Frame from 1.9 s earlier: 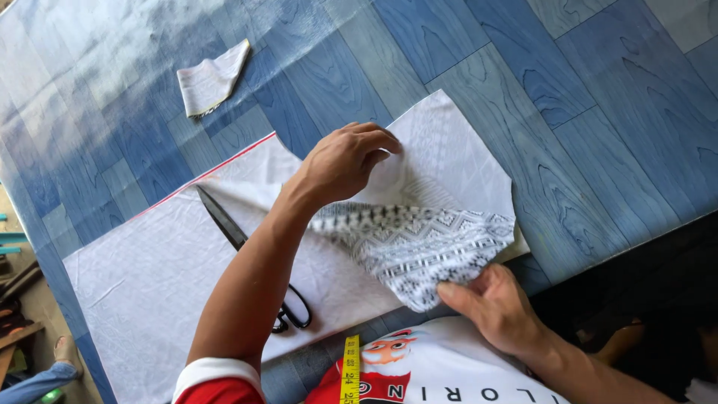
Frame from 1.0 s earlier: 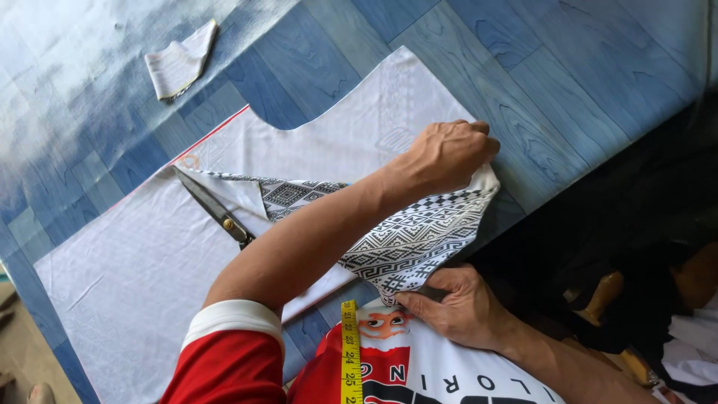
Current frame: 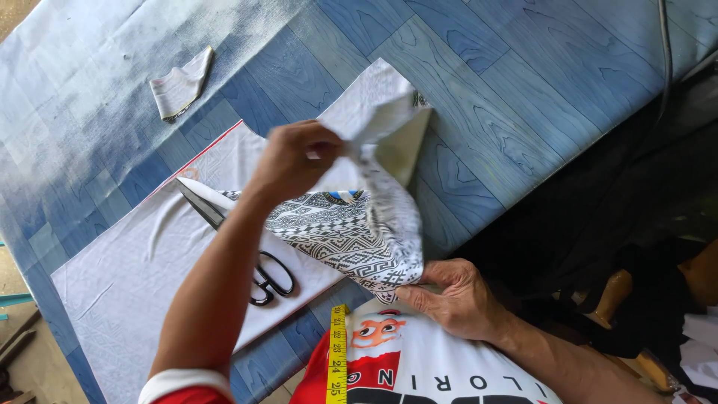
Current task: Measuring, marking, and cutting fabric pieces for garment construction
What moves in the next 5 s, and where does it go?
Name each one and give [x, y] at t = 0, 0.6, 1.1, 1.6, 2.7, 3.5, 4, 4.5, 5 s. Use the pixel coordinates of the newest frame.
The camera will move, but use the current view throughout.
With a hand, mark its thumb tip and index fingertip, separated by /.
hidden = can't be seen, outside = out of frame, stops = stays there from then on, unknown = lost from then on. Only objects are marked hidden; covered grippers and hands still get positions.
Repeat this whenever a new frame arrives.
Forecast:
white patterned shirt fabric: [280, 224] [244, 223] [228, 235] [253, 223] [244, 227] [308, 203] [315, 189] [305, 184] [306, 181]
left hand: [332, 149]/[341, 150] [314, 271]/[336, 253] [274, 284]/[307, 277] [370, 251]/[401, 253] [368, 294]/[398, 285] [374, 91]/[386, 86] [382, 93]/[386, 84] [362, 95]/[383, 64] [369, 81]/[382, 54]
right hand: [400, 292]/[391, 278] [359, 263]/[348, 258] [393, 217]/[400, 211] [465, 232]/[453, 229] [259, 163]/[256, 167] [462, 189]/[480, 195] [465, 180]/[464, 181] [467, 185]/[472, 187] [465, 186]/[471, 186]

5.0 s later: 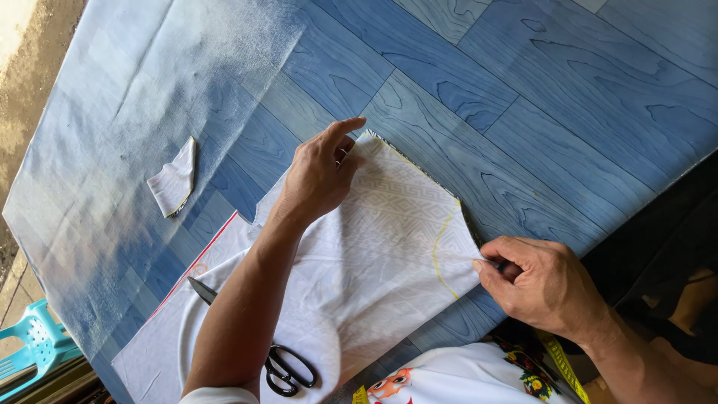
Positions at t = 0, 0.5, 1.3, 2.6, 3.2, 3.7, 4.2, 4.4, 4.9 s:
white patterned shirt fabric: [303, 286] [314, 287] [319, 286] [282, 283] [291, 305] stops
black tailor's scissors: [211, 297] [211, 297] [211, 297] [211, 297] [261, 344] [248, 304] [233, 360] outside outside
left hand: [354, 157]/[364, 123] [353, 150]/[364, 130] [359, 147]/[362, 131] [392, 206]/[388, 173] [310, 191]/[299, 162] unknown
right hand: [480, 267]/[486, 266] [485, 271]/[484, 241] [432, 336]/[417, 276] [454, 364]/[418, 317] [285, 389]/[288, 378] [281, 351]/[285, 333] outside outside outside

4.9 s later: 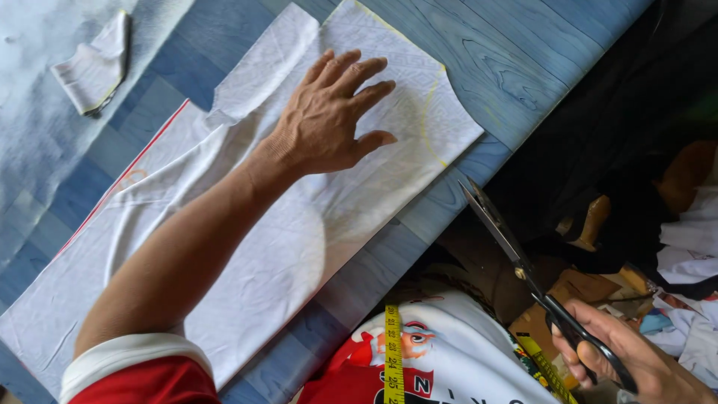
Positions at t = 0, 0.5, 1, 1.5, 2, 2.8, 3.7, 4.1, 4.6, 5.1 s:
white patterned shirt fabric: [269, 224] [269, 224] [269, 224] [269, 224] [273, 211] [278, 217] [287, 228] [299, 235] [317, 246] [330, 264]
black tailor's scissors: [525, 273] [512, 245] [504, 235] [499, 235] [496, 240] [483, 228] [472, 224] [471, 227] [463, 218] [453, 216]
left hand: [396, 140]/[393, 82] [391, 142]/[395, 71] [390, 149]/[396, 74] [392, 145]/[395, 72] [407, 143]/[421, 55] [407, 145]/[426, 61] [405, 151]/[419, 61] [406, 153]/[413, 66] [406, 160]/[407, 72] [413, 171]/[396, 86]
right hand: [576, 340]/[556, 335] [556, 334]/[551, 309] [551, 327]/[552, 308] [528, 327]/[545, 317] [528, 336]/[550, 336] [502, 319]/[527, 321] [486, 316]/[517, 319] [486, 321]/[516, 324] [473, 311]/[510, 312] [467, 309]/[498, 310]

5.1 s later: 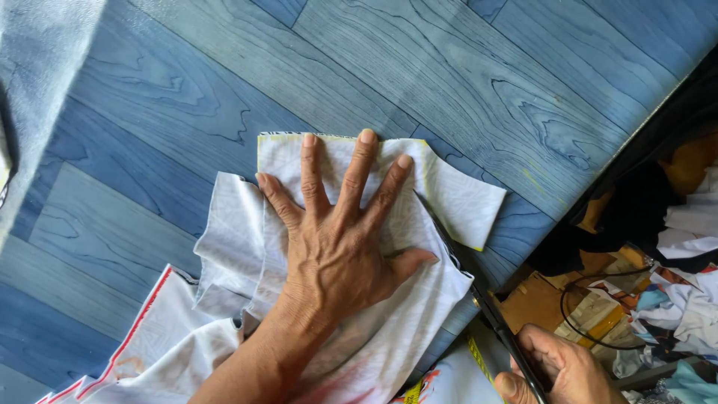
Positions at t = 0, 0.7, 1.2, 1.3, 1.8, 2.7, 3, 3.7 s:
white patterned shirt fabric: [337, 342] [337, 349] [336, 356] [336, 357] [333, 361] [329, 361] [326, 360] [282, 389]
black tailor's scissors: [480, 294] [475, 292] [469, 287] [470, 285] [461, 279] [451, 272] [454, 271] [529, 105]
left hand: [434, 262]/[405, 161] [427, 268]/[387, 168] [425, 267]/[378, 177] [425, 268]/[377, 180] [418, 270]/[373, 189] [414, 278]/[377, 193] [415, 280]/[377, 195] [392, 243]/[371, 142]
right hand: [495, 377]/[528, 373] [493, 374]/[514, 374] [481, 361]/[508, 365] [482, 362]/[510, 364] [475, 356]/[498, 360] [464, 351]/[481, 356] [464, 347]/[481, 351] [562, 197]/[578, 193]

